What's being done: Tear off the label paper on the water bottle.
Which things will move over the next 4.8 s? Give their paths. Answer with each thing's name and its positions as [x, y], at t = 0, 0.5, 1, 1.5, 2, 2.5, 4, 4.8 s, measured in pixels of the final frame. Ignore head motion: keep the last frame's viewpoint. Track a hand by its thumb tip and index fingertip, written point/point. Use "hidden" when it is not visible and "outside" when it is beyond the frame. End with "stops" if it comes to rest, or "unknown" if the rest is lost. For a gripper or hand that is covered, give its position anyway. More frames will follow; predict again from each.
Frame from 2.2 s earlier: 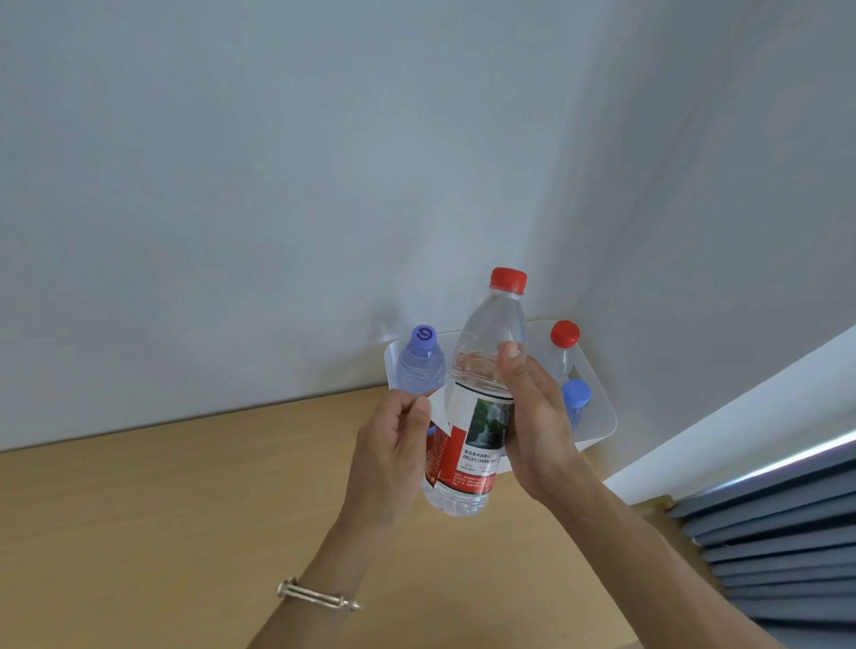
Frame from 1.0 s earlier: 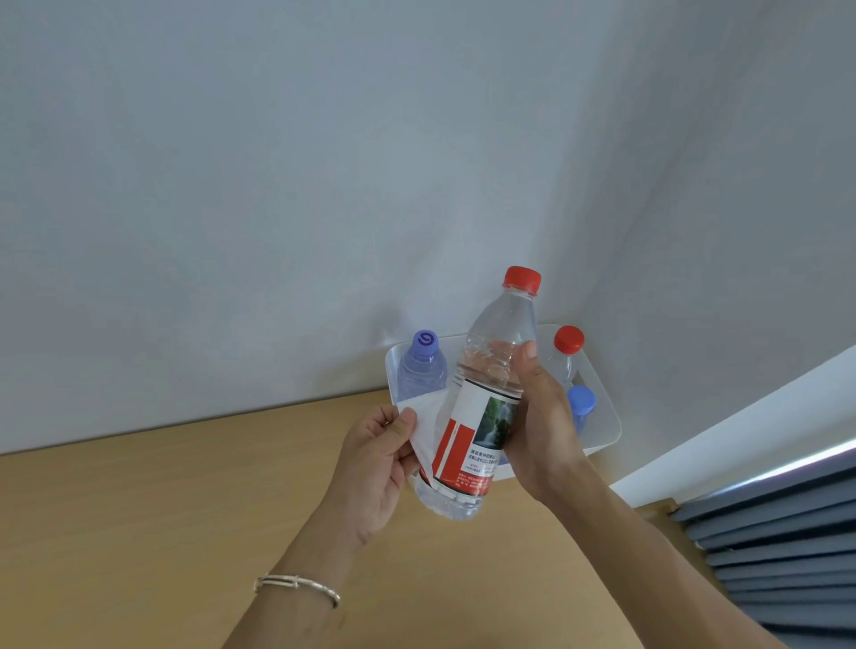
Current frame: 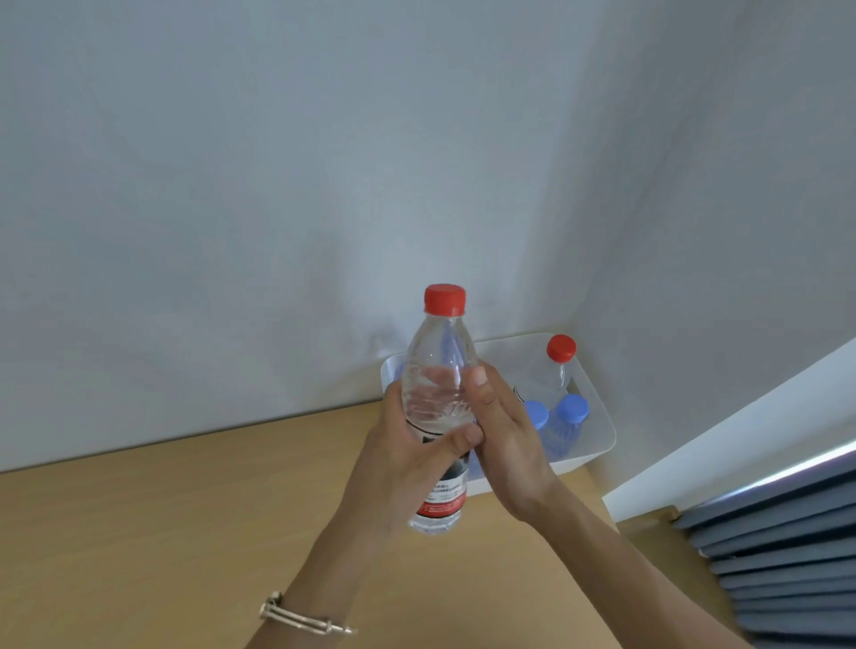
clear bottle with red cap: [439, 407] [397, 419] [376, 357] [399, 357] [453, 260] [488, 349] stops
red and white bottle label: [441, 474] [410, 478] [478, 436] [487, 417] [606, 370] [667, 357] [370, 439] [395, 436]
left hand: [494, 431]/[452, 376] [420, 401]/[423, 379] [424, 351]/[372, 316] [419, 338]/[404, 311] [503, 249]/[448, 217] [513, 343]/[482, 309] [324, 408]/[331, 420] [348, 419]/[329, 412]
right hand: [465, 362]/[430, 365] [440, 425]/[422, 411] [527, 395]/[529, 414] [491, 395]/[554, 407] [608, 384]/[666, 412] [638, 336]/[655, 364] [406, 404]/[401, 386] [409, 412]/[424, 417]

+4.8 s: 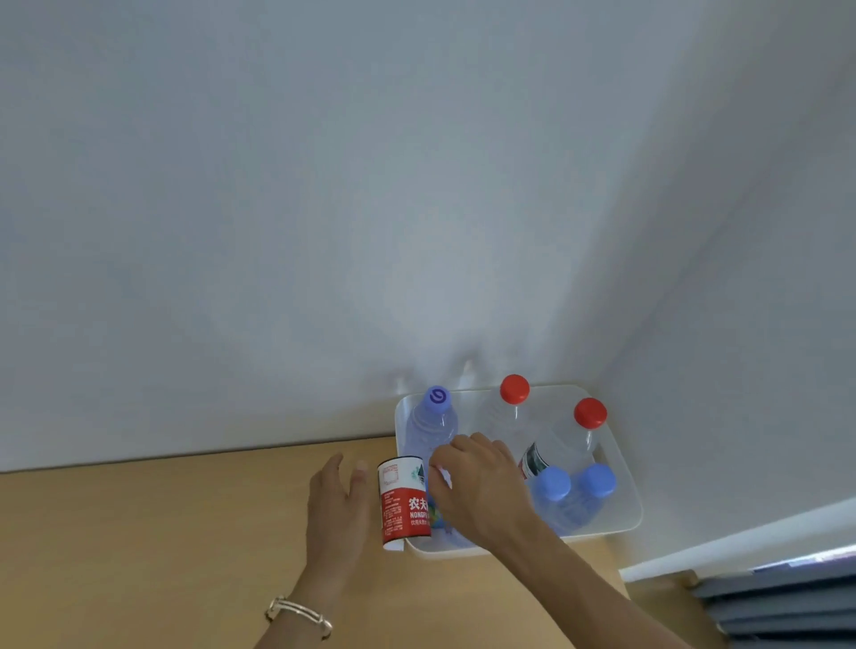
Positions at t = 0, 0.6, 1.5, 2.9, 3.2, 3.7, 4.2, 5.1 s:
clear bottle with red cap: [563, 448] [572, 450] [664, 420] [629, 394] [629, 399] [615, 393] [614, 397] [576, 481]
red and white bottle label: [535, 462] [563, 473] [643, 482] [617, 424] [619, 428] [606, 420] [609, 423] [563, 512]
left hand: [358, 462]/[340, 449] [510, 390]/[510, 367] [670, 432]/[635, 366] [650, 468]/[610, 370] [621, 457]/[603, 376] [580, 442]/[570, 439] [544, 401]/[560, 419] [483, 460]/[499, 484]
right hand: [422, 468]/[437, 473] [559, 409]/[565, 390] [653, 265]/[639, 260] [610, 349]/[565, 354] [598, 352]/[566, 357] [596, 349]/[574, 349] [601, 354]/[574, 359] [570, 433]/[542, 430]

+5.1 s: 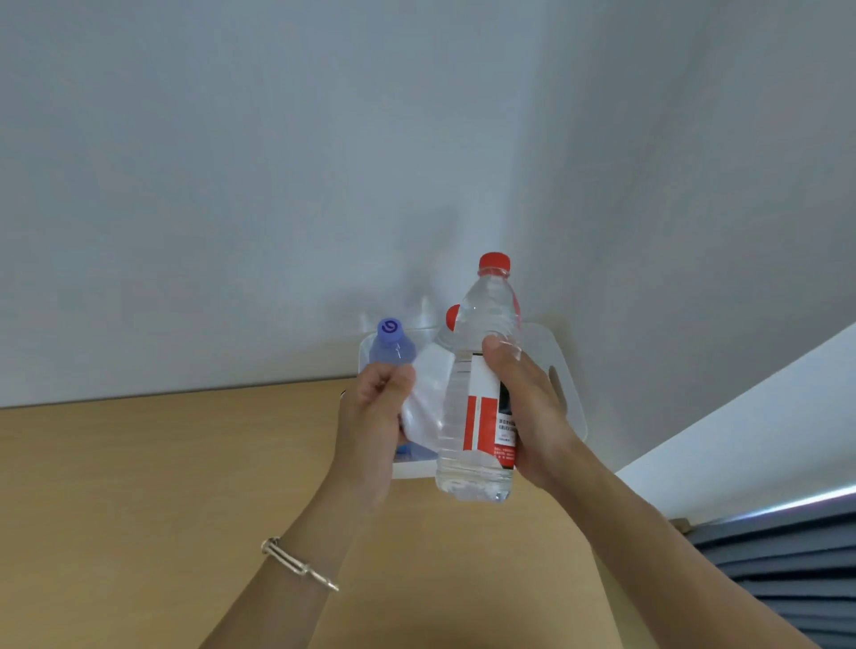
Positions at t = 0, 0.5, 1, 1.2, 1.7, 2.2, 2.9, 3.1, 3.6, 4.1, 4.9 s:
clear bottle with red cap: [483, 380] [466, 390] [418, 409] [374, 416] [303, 385] [169, 351] [265, 391] [280, 404] [299, 402] [366, 322] [507, 354]
red and white bottle label: [471, 408] [431, 425] [404, 464] [360, 474] [401, 456] [368, 472] [358, 422] [360, 427] stops
left hand: [410, 370]/[416, 386] [358, 381]/[364, 361] [434, 466]/[435, 389] [390, 428]/[409, 393] [321, 382]/[325, 358] [209, 331]/[171, 336] [295, 390]/[266, 370] [311, 398]/[280, 384] [327, 402]/[297, 379] [406, 361]/[339, 260] [381, 401]/[354, 357]
right hand: [485, 341]/[466, 343] [481, 359]/[439, 360] [409, 379]/[402, 368] [400, 374]/[382, 358] [431, 440]/[415, 455] [382, 448]/[379, 459] [338, 380]/[348, 376] [346, 395]/[352, 382] [321, 354]/[322, 365] [336, 256]/[351, 269] [495, 315]/[516, 313]

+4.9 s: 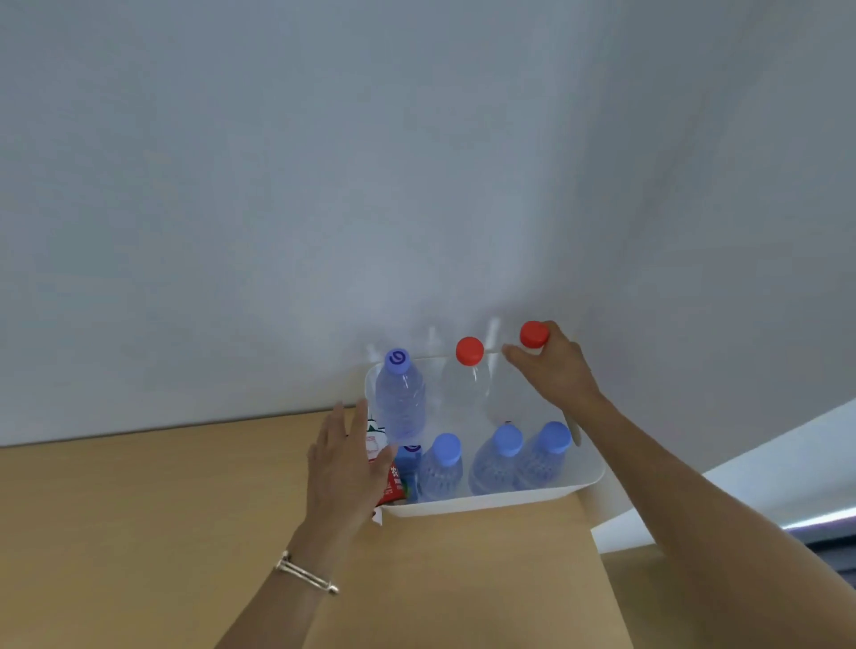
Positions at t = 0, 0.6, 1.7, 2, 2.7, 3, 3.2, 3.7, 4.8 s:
small bottle with blue cap: [440, 468] [440, 468] [447, 463] [447, 462] [433, 452] [439, 422] [413, 442] [381, 412] [388, 386]
transparent label with blue print: hidden hidden hidden hidden hidden hidden [423, 474] [393, 452] [403, 424]
left hand: [388, 438]/[359, 392] [458, 470]/[462, 405] [457, 462]/[456, 456] [469, 458]/[461, 444] [444, 423]/[431, 427] [449, 379]/[436, 396] [411, 372]/[412, 405] [363, 329]/[375, 369] [409, 388]/[402, 377]
right hand: [503, 346]/[524, 343] [494, 364]/[530, 342] [468, 426]/[461, 425] [471, 425]/[462, 425] [467, 417]/[464, 417] [485, 417]/[481, 424] [478, 419]/[475, 425] [438, 399]/[449, 429] [417, 358]/[392, 375]

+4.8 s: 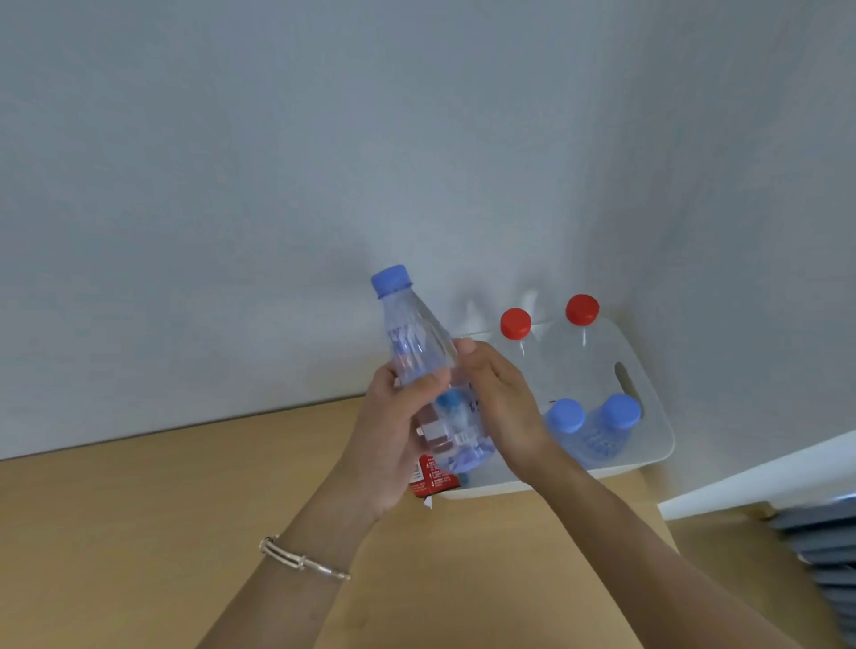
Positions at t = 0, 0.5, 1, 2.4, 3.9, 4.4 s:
small bottle with blue cap: [431, 368] [412, 365] [392, 381] [369, 386] [363, 390] [357, 392]
transparent label with blue print: [451, 408] [445, 396] [428, 421] [408, 426] [414, 424] [414, 419]
left hand: [455, 369]/[445, 357] [437, 355]/[408, 353] [425, 371]/[388, 369] [386, 372]/[368, 363] [363, 376]/[375, 371] [352, 370]/[361, 378]
right hand: [461, 336]/[435, 356] [417, 390]/[422, 367] [425, 395]/[429, 395] [385, 432]/[375, 401] [427, 411]/[401, 407] [426, 398]/[401, 412]

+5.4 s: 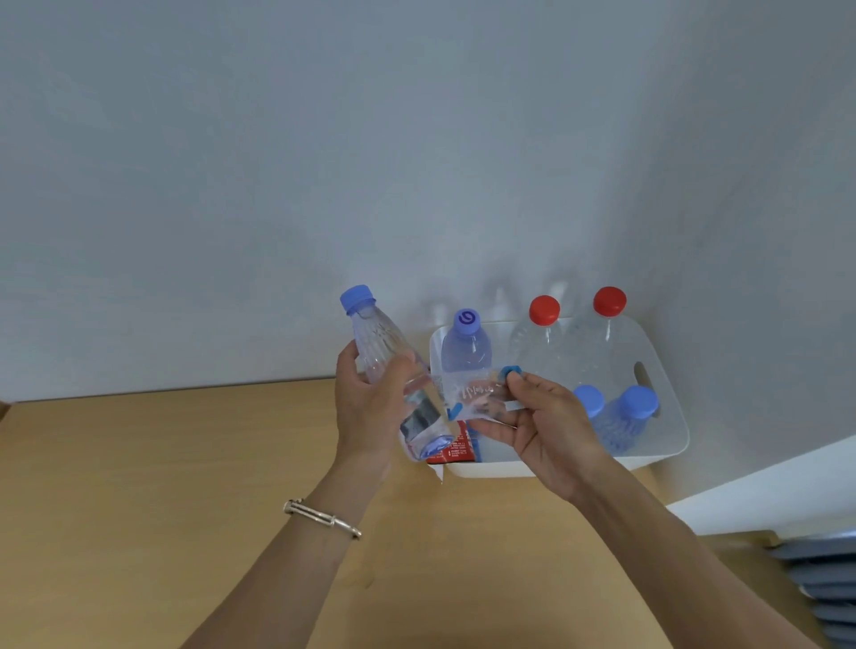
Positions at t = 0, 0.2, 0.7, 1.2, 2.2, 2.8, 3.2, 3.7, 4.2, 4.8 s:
small bottle with blue cap: [399, 375] [377, 371] [387, 374] [399, 375] [422, 378] [425, 382] [439, 376] [465, 389] [514, 403] [510, 416]
transparent label with blue print: [479, 396] [530, 380] [492, 447] [494, 482] [493, 474] [503, 480] [497, 473] [505, 474] stops
left hand: [408, 354]/[390, 334] [385, 354]/[377, 337] [392, 355]/[381, 336] [407, 356]/[400, 339] [434, 361]/[426, 341] [434, 367]/[428, 345] [454, 366]/[444, 337] [488, 402]/[474, 363] [513, 401]/[509, 352] [489, 404]/[493, 370]
right hand: [506, 372]/[484, 376] [547, 365]/[527, 371] [500, 459]/[494, 466] [483, 527]/[477, 489] [492, 465]/[488, 469] [500, 456]/[501, 459] [493, 460]/[493, 459] [497, 453]/[502, 441] [503, 380]/[518, 358] [561, 392]/[563, 370]

